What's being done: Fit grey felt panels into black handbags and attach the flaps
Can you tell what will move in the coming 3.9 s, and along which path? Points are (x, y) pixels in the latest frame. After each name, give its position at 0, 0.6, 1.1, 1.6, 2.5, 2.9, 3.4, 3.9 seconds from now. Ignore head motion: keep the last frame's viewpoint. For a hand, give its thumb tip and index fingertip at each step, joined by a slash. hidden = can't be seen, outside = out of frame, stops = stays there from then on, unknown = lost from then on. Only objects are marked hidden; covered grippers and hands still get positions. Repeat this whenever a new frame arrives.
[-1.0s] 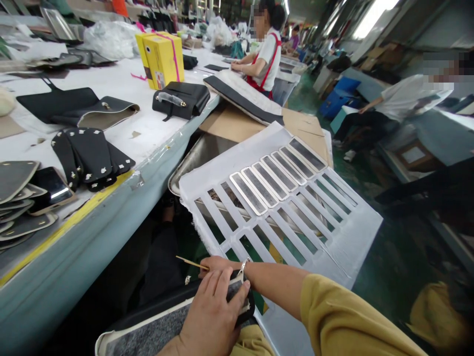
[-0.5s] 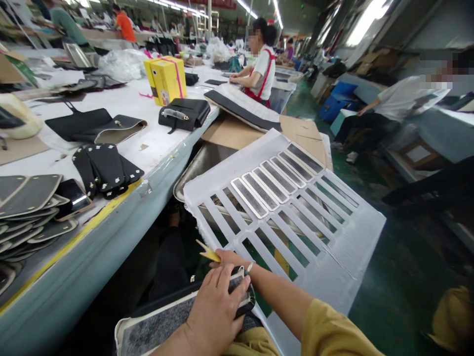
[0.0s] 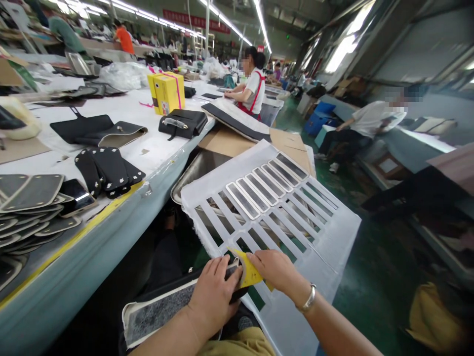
black handbag with grey felt panel: (181, 302) (183, 299) (185, 298) (186, 297) (189, 296) (189, 297) stops
yellow forked plastic tool: (250, 270) (248, 263) (247, 261) (247, 260) (248, 263) (248, 265) (250, 267) (252, 263)
left hand: (239, 300)/(241, 269) (234, 293)/(237, 264) (238, 287)/(234, 259) (238, 294)/(233, 260) (243, 292)/(229, 249) (245, 294)/(230, 250) (246, 294)/(233, 252) (241, 294)/(230, 253)
right hand: (251, 253)/(258, 267) (240, 245)/(245, 254) (238, 244)/(244, 253) (237, 247)/(240, 251) (238, 247)/(241, 254) (238, 248)/(241, 255) (239, 247)/(244, 255) (236, 250)/(242, 254)

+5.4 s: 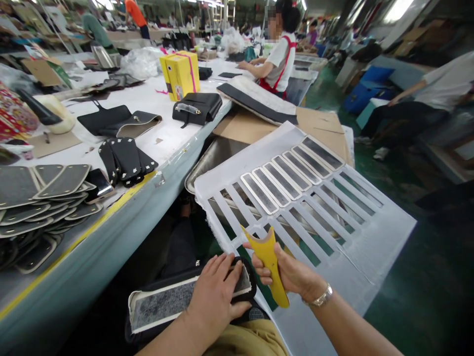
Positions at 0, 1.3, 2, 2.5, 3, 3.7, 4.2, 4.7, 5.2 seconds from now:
black handbag with grey felt panel: (189, 299) (188, 302) (190, 296) (190, 291) (179, 308) (184, 306) (180, 299) (174, 299) (171, 300)
yellow forked plastic tool: (270, 263) (251, 248) (251, 235) (263, 257) (208, 258) (159, 282) (151, 277) (143, 278) (142, 280)
left hand: (246, 303)/(242, 264) (247, 302)/(238, 262) (248, 303)/(240, 261) (250, 307)/(242, 261) (93, 291)/(129, 265) (118, 304)/(150, 290) (134, 281)/(147, 289) (114, 293)/(143, 288) (109, 309)/(143, 287)
right hand: (265, 247)/(247, 250) (244, 254)/(241, 237) (243, 225)/(234, 234) (234, 251)/(224, 253) (202, 239)/(201, 249) (140, 271)/(162, 270) (124, 270)/(152, 268) (115, 275)/(142, 272) (115, 278)/(140, 273)

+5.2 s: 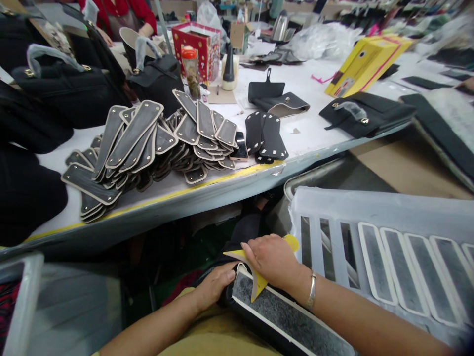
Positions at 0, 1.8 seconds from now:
left hand: (235, 270)/(250, 269) (230, 269)/(238, 267)
right hand: (243, 246)/(252, 254) (233, 256)/(243, 253)

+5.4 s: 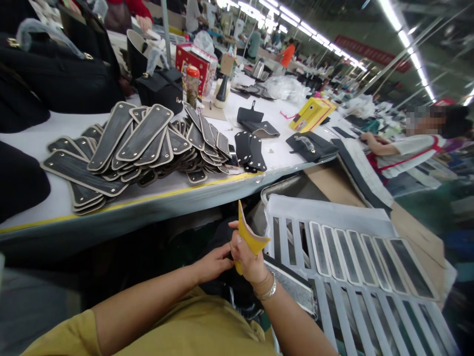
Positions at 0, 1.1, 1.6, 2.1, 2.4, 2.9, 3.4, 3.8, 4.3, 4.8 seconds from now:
black handbag with grey felt panel: (270, 285) (279, 279) (276, 280) (281, 286) (283, 282) (280, 275) (279, 286) (286, 289) (290, 298) (293, 298)
yellow forked plastic tool: (247, 239) (272, 228) (272, 230) (272, 232) (272, 231) (271, 228) (273, 234) (342, 329) (328, 338) (338, 333)
left hand: (235, 266)/(246, 247) (237, 252)/(244, 240) (238, 253)/(246, 240) (239, 254)/(248, 242) (239, 252)/(247, 240) (239, 250)/(246, 239) (242, 255)/(248, 243) (270, 297)/(276, 261) (275, 300)/(287, 270) (277, 302)/(292, 273)
right hand: (240, 236)/(235, 226) (265, 220)/(266, 213) unknown

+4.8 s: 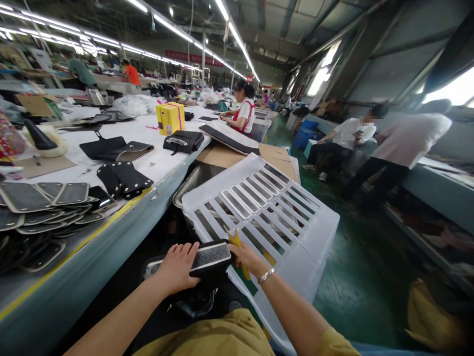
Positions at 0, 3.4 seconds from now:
black handbag with grey felt panel: (191, 265) (180, 266)
left hand: (196, 277)/(199, 244) outside
right hand: (226, 246)/(230, 248) (198, 233)/(201, 218)

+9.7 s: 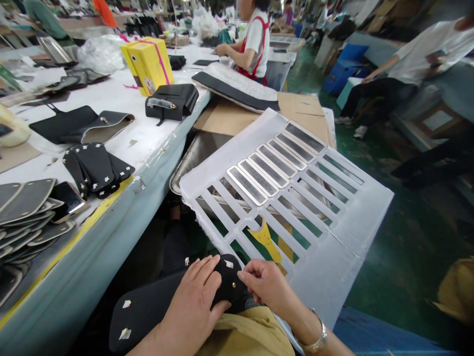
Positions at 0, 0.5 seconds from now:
left hand: (218, 298)/(220, 289) (217, 298)/(223, 277)

